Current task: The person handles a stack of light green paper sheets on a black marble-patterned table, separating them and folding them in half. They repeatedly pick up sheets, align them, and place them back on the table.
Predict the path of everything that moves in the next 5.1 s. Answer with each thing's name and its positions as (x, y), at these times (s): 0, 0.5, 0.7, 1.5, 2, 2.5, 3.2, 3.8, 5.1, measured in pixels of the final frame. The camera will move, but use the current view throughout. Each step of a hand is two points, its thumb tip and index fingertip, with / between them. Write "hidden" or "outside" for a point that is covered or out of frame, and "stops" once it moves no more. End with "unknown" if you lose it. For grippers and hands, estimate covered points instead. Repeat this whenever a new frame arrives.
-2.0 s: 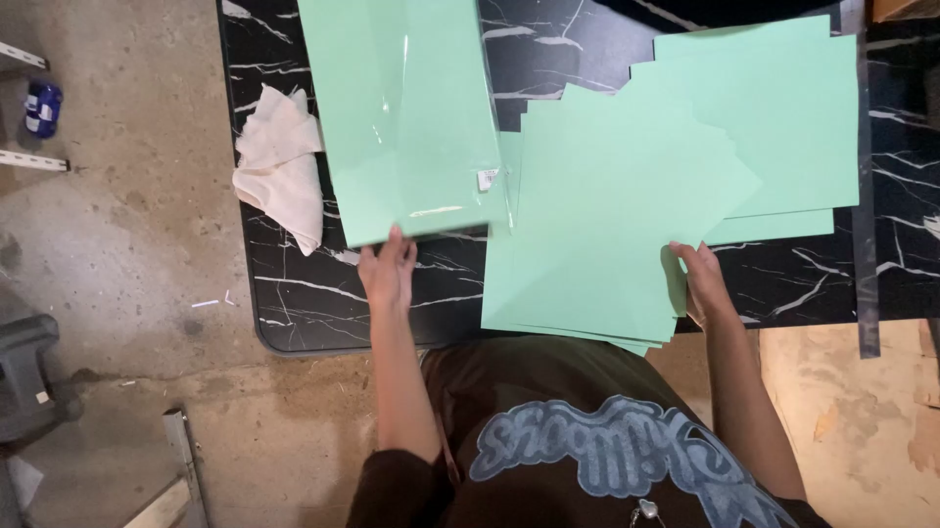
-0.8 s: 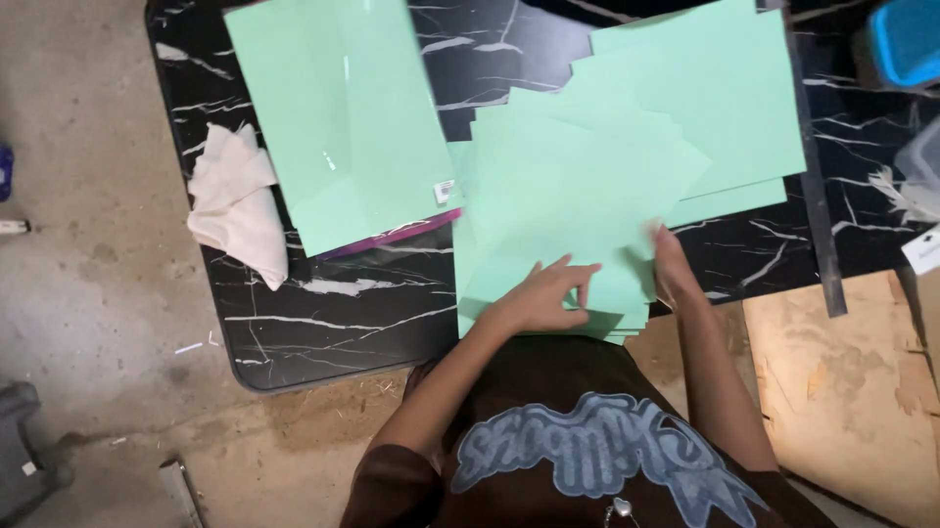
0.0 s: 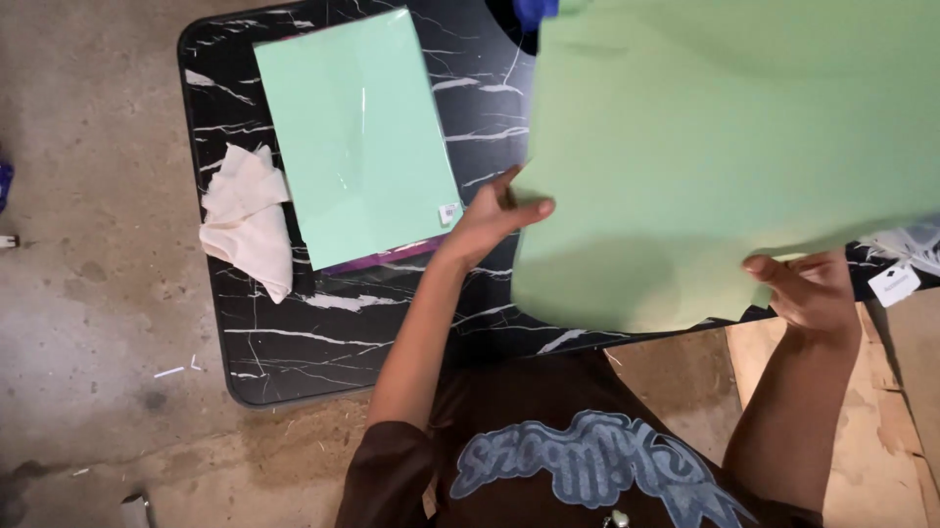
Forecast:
stack of light green paper sheets: (712, 154) (633, 169) (651, 188) (605, 228) (658, 184) (609, 217) (644, 181) (626, 185) (607, 209)
left hand: (551, 208)/(533, 168) (502, 221)/(499, 195) (504, 225)/(501, 204) (513, 244)/(493, 189) (518, 221)/(506, 209) (517, 235)/(501, 216) (532, 206)/(516, 185) (522, 164)/(475, 132) (520, 178)/(468, 148)
right hand: (753, 260)/(767, 228) (660, 234)/(671, 215) (671, 240)/(682, 227) (681, 245)/(691, 199) (711, 209)/(735, 197) (672, 243)/(726, 172) (644, 227)/(655, 209) (763, 196)/(739, 182) (683, 201)/(711, 172)

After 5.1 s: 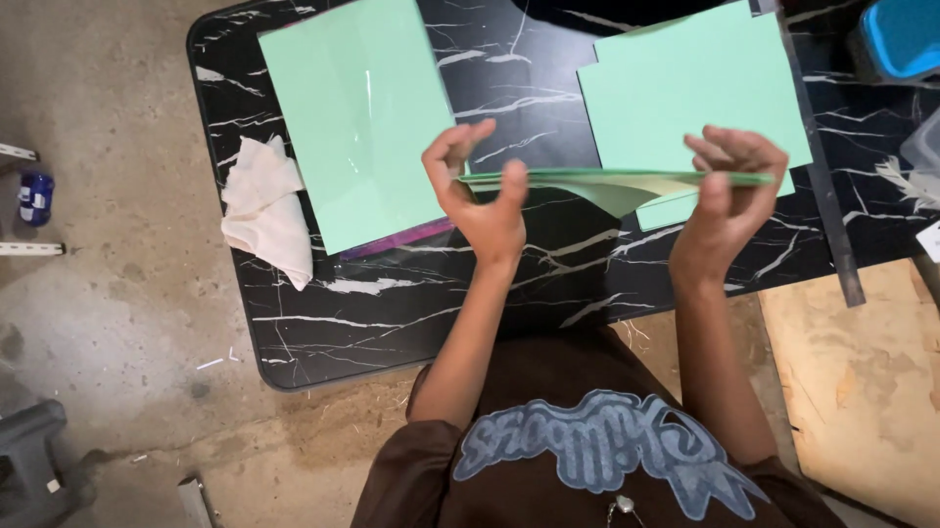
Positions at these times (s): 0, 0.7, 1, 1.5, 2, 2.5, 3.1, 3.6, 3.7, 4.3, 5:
stack of light green paper sheets: (617, 186) (641, 157) (634, 142) (629, 135) (550, 164) (568, 164) (616, 138) (602, 217) (532, 233) (611, 287) (628, 227)
left hand: (522, 159)/(467, 131) (524, 187)/(519, 165) (532, 179)/(525, 171) (536, 188)/(535, 178) (511, 206)/(508, 203) (521, 216)/(513, 214) (531, 185)/(520, 170) (458, 255)/(480, 222) (445, 272)/(478, 236) (482, 287)/(489, 275) (548, 254)/(541, 237)
right hand: (700, 173)/(732, 138) (637, 189)/(653, 160) (647, 170)/(648, 166) (622, 186)/(627, 181) (588, 206)/(591, 211) (598, 208)/(602, 208) (618, 182)/(617, 177) (713, 140)/(841, 63) (658, 191)/(740, 72) (665, 285)/(656, 265) (674, 279)/(670, 277)

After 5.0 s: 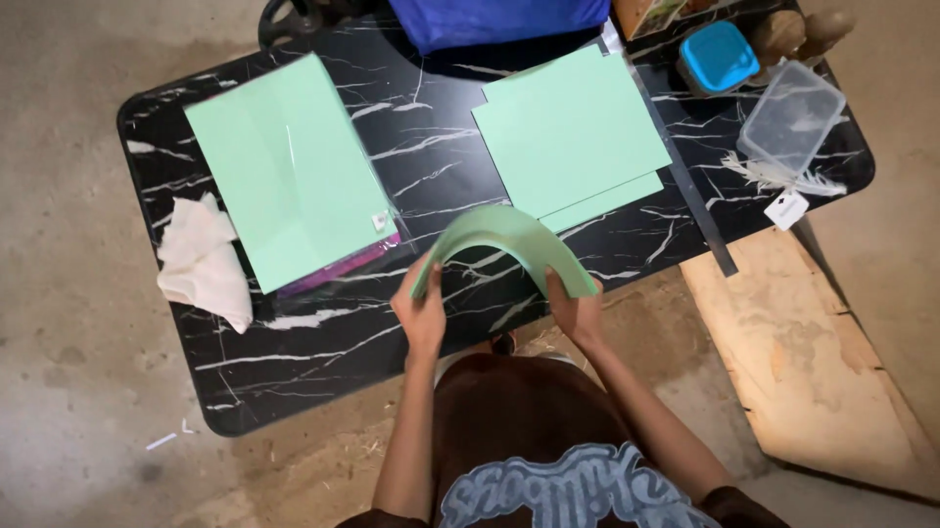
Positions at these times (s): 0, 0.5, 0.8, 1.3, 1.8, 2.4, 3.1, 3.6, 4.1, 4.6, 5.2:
stack of light green paper sheets: (502, 230) (497, 224) (495, 224) (491, 217) (515, 213) (483, 241) (577, 131) (626, 56) (637, 88) (601, 146) (599, 145)
left hand: (438, 264)/(430, 250) (432, 263)/(426, 248) (428, 257)/(428, 251) (429, 252)/(426, 244) (430, 250)/(428, 246) (443, 299)/(443, 292) (451, 210)/(471, 183) (573, 100)/(563, 97) (582, 122)/(577, 121) (582, 177)/(566, 180) (562, 180)/(557, 192)
right hand: (552, 269)/(550, 269) (539, 260)/(540, 256) (530, 260)/(533, 254) (516, 254)/(519, 245) (546, 243)/(545, 231) (606, 218)/(581, 222) (643, 149)/(643, 137) (647, 94)/(648, 87) (657, 99)/(648, 105) (653, 137)/(644, 136) (655, 126)/(661, 122)

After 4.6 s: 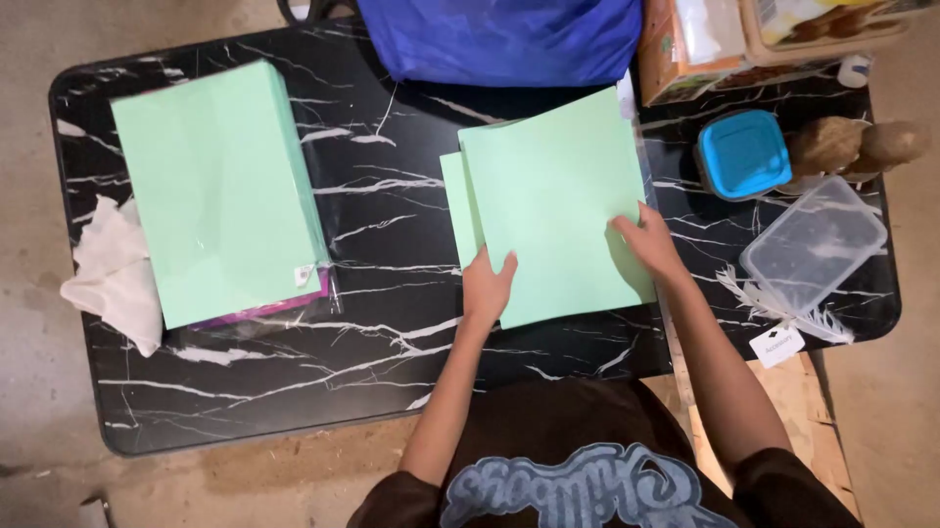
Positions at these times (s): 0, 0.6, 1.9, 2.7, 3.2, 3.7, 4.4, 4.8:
stack of light green paper sheets: (558, 208) (556, 208) (552, 217) (539, 226) (539, 212) (548, 218) (541, 212) (541, 212)
left hand: (514, 254)/(502, 247) (491, 251)/(487, 259) (479, 238)/(469, 242) (464, 152)/(461, 169) (421, 254)/(419, 260) (489, 317)/(493, 319) (465, 285)/(437, 275) (469, 261)/(448, 254)
right hand: (615, 221)/(610, 212) (620, 210)/(634, 200) (619, 213)/(639, 194) (600, 139)/(600, 139) (663, 221)/(656, 221) (656, 288)/(644, 289) (662, 256)/(661, 246) (654, 250)/(659, 243)

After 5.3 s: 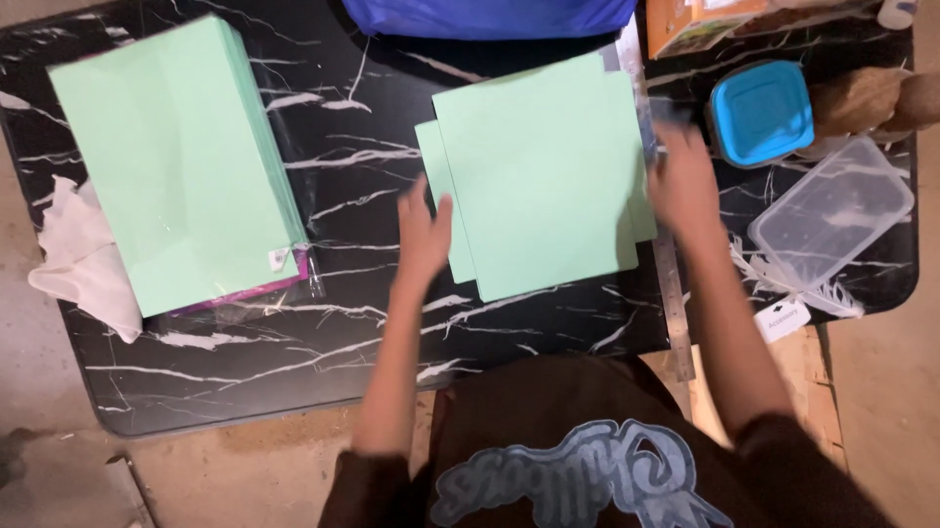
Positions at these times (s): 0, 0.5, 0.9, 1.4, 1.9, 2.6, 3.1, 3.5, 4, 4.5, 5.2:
stack of light green paper sheets: (536, 176) (536, 176) (536, 176) (536, 176) (536, 176) (549, 180) (536, 178) (508, 178) stops
light green paper sheet: hidden hidden hidden hidden hidden hidden hidden hidden hidden (157, 200) (116, 364)
left hand: (445, 198)/(422, 175) (432, 156)/(407, 124) (426, 143)/(405, 126) (427, 164)/(408, 152) (461, 247)/(442, 229) (493, 287)/(483, 291) (481, 290)/(472, 287) (404, 312)/(400, 299) (214, 322)/(205, 306) (189, 319)/(187, 311) (130, 460)/(134, 464)
right hand: (660, 162)/(656, 125) (610, 103)/(605, 76) (623, 100)/(623, 75) (649, 112)/(650, 99) (660, 194)/(656, 185) (658, 262)/(652, 257) (646, 252)/(650, 251) (544, 312)/(528, 290) (292, 316)/(300, 303) (270, 332)/(283, 336) (302, 364)/(293, 331)

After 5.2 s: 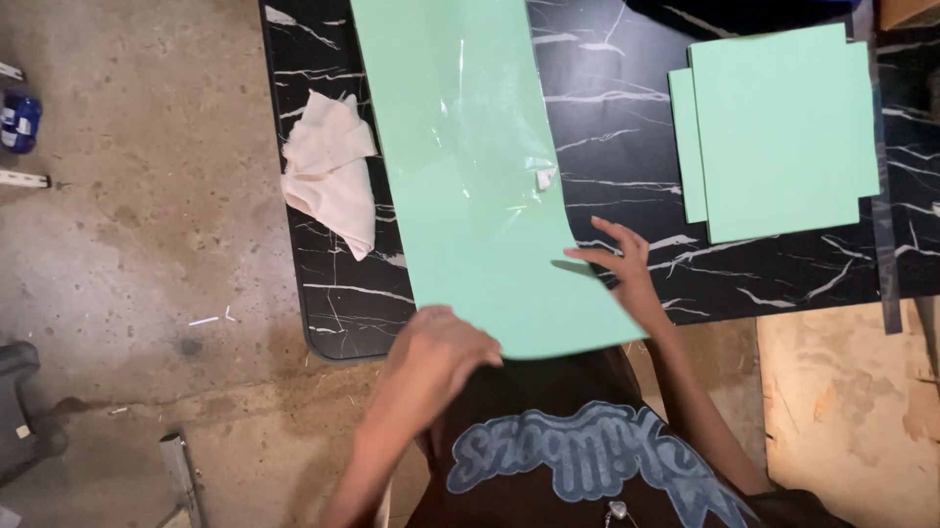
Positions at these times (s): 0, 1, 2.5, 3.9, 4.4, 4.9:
light green paper sheet: (492, 235) (634, 197) (612, 202) (626, 200) (624, 212) (614, 204)
light green paper sheet: hidden (471, 188) (612, 199) (626, 200) (624, 212) (614, 204)
light green paper sheet: hidden hidden hidden (443, 59) (442, 79) (459, 254)
left hand: (487, 348)/(496, 352) (434, 258)/(413, 256) (575, 242)/(570, 224) (399, 175)/(407, 164) (410, 209)/(409, 209) (459, 337)/(472, 318)
right hand: (571, 292)/(574, 253) (680, 200)/(681, 198) (668, 199)/(672, 227) (686, 208)/(680, 208) (683, 214)/(687, 200) (673, 211)/(678, 194)

